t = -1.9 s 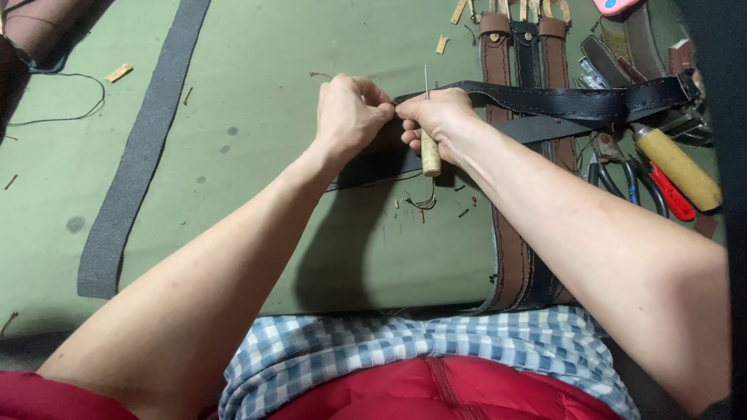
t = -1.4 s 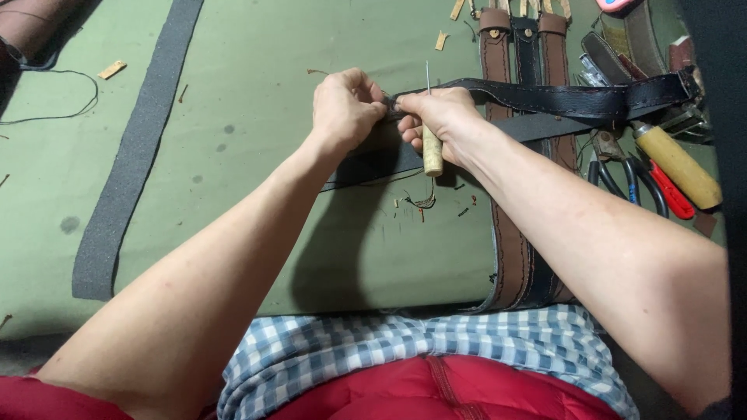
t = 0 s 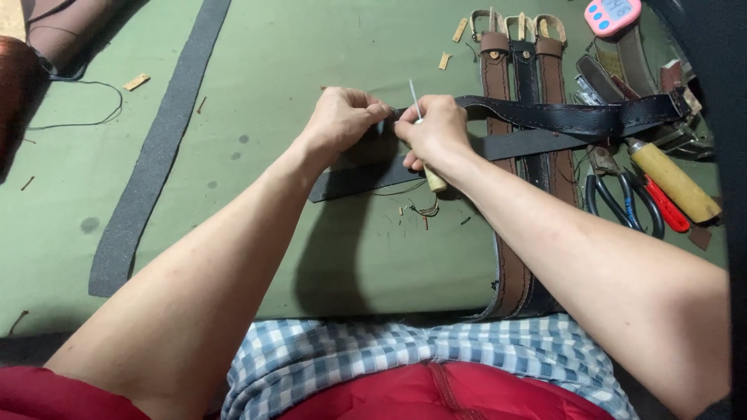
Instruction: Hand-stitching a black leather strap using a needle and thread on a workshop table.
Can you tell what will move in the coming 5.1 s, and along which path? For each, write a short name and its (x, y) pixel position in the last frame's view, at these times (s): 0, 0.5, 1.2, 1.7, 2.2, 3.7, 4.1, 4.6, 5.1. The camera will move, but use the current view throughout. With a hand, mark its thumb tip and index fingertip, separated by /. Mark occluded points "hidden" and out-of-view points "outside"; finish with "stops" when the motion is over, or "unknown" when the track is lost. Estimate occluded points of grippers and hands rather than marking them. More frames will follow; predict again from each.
wooden-handled awl: (428, 157) (430, 154) (429, 152) (434, 151) (432, 149) (439, 143) stops
needle and brown thread: (392, 117) (392, 115) (394, 116) (399, 108) (402, 111) (402, 117) (398, 115) (400, 112) (377, 99)
left hand: (386, 112)/(386, 115) (385, 106)/(386, 111) (386, 108)/(385, 113) (395, 95)/(391, 109) (402, 103)/(403, 110) (396, 109)/(396, 108) (385, 100)/(384, 102) (399, 98)/(394, 111) (350, 90)/(351, 100)
right hand: (398, 127)/(402, 125) (397, 128)/(403, 124) (404, 122)/(400, 126) (407, 116)/(405, 118) (404, 112)/(406, 116) (405, 111)/(407, 115) (397, 112)/(403, 113) (400, 109)/(408, 112) (421, 112)/(422, 96)

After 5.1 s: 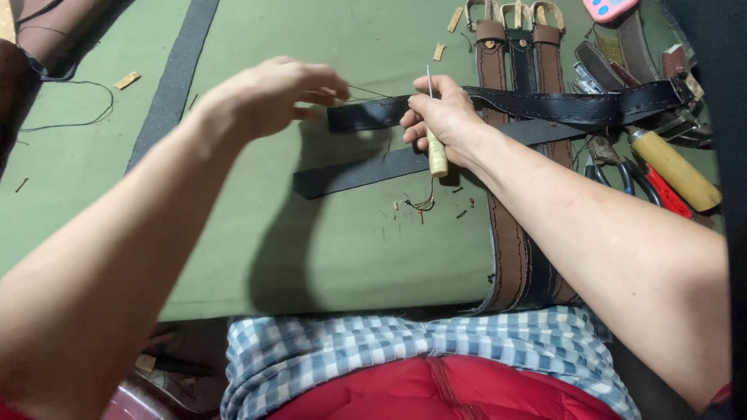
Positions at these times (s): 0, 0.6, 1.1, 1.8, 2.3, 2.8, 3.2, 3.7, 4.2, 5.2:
needle and brown thread: (368, 92) (305, 168) (358, 100) (328, 99) (365, 106) (366, 107) (368, 106) (395, 98) (395, 100) (332, 107)
left hand: (340, 83)/(341, 93) (196, 193)/(203, 195) (328, 94)/(327, 89) (271, 93)/(267, 91) (375, 107)/(365, 107) (353, 113)/(350, 118) (363, 102)/(356, 100) (392, 102)/(393, 102) (390, 104)/(375, 110) (296, 89)/(304, 87)

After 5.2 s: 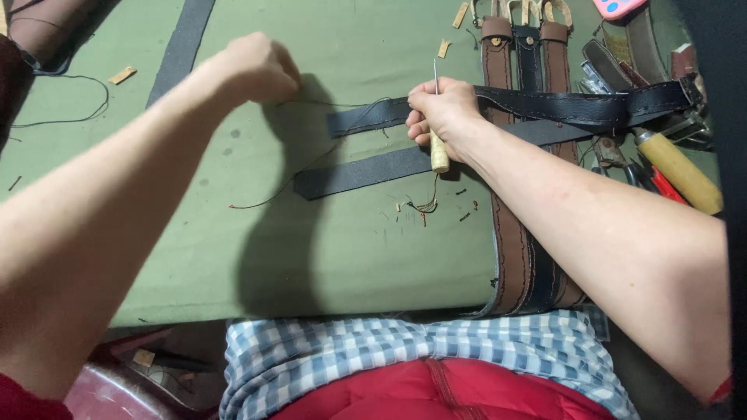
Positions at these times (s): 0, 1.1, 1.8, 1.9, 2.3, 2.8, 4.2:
needle and brown thread: (333, 105) (354, 109) (344, 148) (347, 168) (377, 101) (380, 122) (382, 131)
left hand: (296, 86)/(304, 84) (344, 112)/(344, 116) (296, 199)/(300, 187) (284, 227)/(291, 227) (372, 94)/(371, 94) (389, 105)/(380, 106) (386, 103)/(380, 104)
right hand: (413, 104)/(413, 97) (406, 103)/(406, 98) (409, 99)/(410, 96) (409, 98)/(410, 95) (409, 99)/(410, 96) (409, 98)/(409, 96) (399, 122)/(403, 114)

